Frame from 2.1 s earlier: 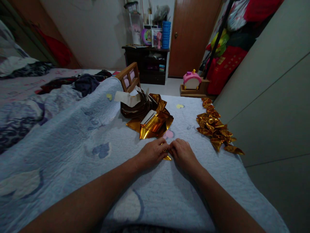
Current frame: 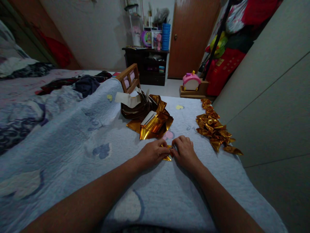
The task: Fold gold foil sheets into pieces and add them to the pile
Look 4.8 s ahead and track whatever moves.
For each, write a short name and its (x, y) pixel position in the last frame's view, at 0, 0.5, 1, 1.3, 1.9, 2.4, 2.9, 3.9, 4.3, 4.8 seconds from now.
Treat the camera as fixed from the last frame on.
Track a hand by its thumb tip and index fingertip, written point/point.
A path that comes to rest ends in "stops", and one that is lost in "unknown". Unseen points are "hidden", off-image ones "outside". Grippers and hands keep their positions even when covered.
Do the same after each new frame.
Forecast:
right hand: (172, 149)/(172, 146) (172, 147)/(172, 142) (174, 148)/(170, 147) (174, 148)/(170, 148) (177, 149)/(171, 149) (175, 149)/(171, 149) (177, 151)/(172, 151) (174, 151)/(178, 152) (176, 150)/(176, 153) (178, 145)/(177, 145)

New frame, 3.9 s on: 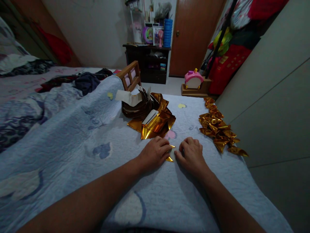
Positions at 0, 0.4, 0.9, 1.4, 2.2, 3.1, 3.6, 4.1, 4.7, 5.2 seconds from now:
left hand: (170, 154)/(172, 150) (172, 155)/(172, 152) (174, 157)/(176, 154) (173, 156)/(176, 154) (173, 157)/(176, 151) (174, 157)/(178, 146) stops
right hand: (176, 151)/(180, 152) (178, 150)/(179, 153) (180, 145)/(179, 145) (182, 145)/(180, 146) (181, 147)/(175, 147) (183, 145)/(181, 145) (182, 146)/(180, 148) (181, 149)/(179, 152) stops

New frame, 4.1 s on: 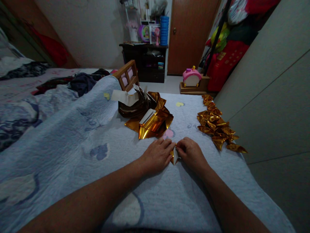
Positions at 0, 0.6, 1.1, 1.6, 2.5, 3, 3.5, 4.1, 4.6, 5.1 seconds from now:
right hand: (179, 147)/(178, 151) (178, 149)/(176, 151) (178, 148)/(176, 151) (178, 149)/(176, 152) (178, 148)/(176, 152) (181, 149)/(176, 151) (181, 149)/(175, 146) (180, 149)/(173, 147) (182, 149)/(177, 151) (185, 150)/(182, 155)

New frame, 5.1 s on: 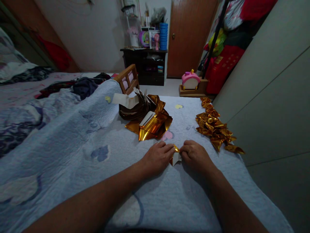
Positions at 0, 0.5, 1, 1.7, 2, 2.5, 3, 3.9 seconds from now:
left hand: (172, 157)/(176, 151) (174, 160)/(177, 151) (176, 165)/(177, 151) (176, 165)/(177, 151) (175, 165)/(178, 151) (177, 170)/(178, 152) (175, 167)/(177, 155) (166, 158)/(178, 150)
right hand: (184, 151)/(181, 157) (185, 152)/(181, 153) (179, 148)/(178, 150) (180, 150)/(180, 157) (180, 150)/(179, 155) (181, 150)/(182, 158) (183, 151)/(181, 152) (180, 151)/(176, 149)

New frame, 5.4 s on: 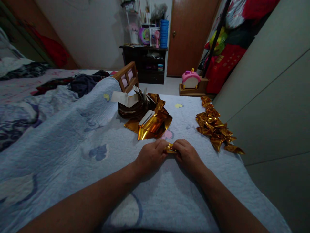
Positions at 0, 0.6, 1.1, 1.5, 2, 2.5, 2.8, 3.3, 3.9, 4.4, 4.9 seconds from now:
left hand: (168, 151)/(169, 148) (169, 151)/(169, 151) (165, 151)/(166, 154) (164, 150)/(165, 151) (165, 148)/(162, 151) (164, 147)/(161, 150) (164, 147)/(162, 150) (163, 147)/(161, 149) (168, 153)/(171, 153) (163, 147)/(163, 145) (163, 147)/(162, 147)
right hand: (177, 152)/(172, 153) (176, 152)/(172, 153) (177, 151)/(173, 152) (174, 149)/(171, 150) (173, 145)/(172, 145) (172, 145)/(174, 145) (173, 144)/(173, 145) (173, 144)/(173, 146) (173, 144)/(172, 143) (171, 145)/(172, 143) (166, 146)/(171, 142)

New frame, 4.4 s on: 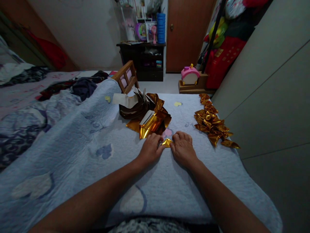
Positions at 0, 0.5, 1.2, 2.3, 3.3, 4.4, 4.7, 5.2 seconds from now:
right hand: (171, 143)/(172, 140) (167, 144)/(171, 139) (175, 143)/(177, 137) (165, 144)/(168, 138) (180, 144)/(176, 138) (174, 144)/(171, 143) (174, 144)/(174, 146) (171, 144)/(171, 143)

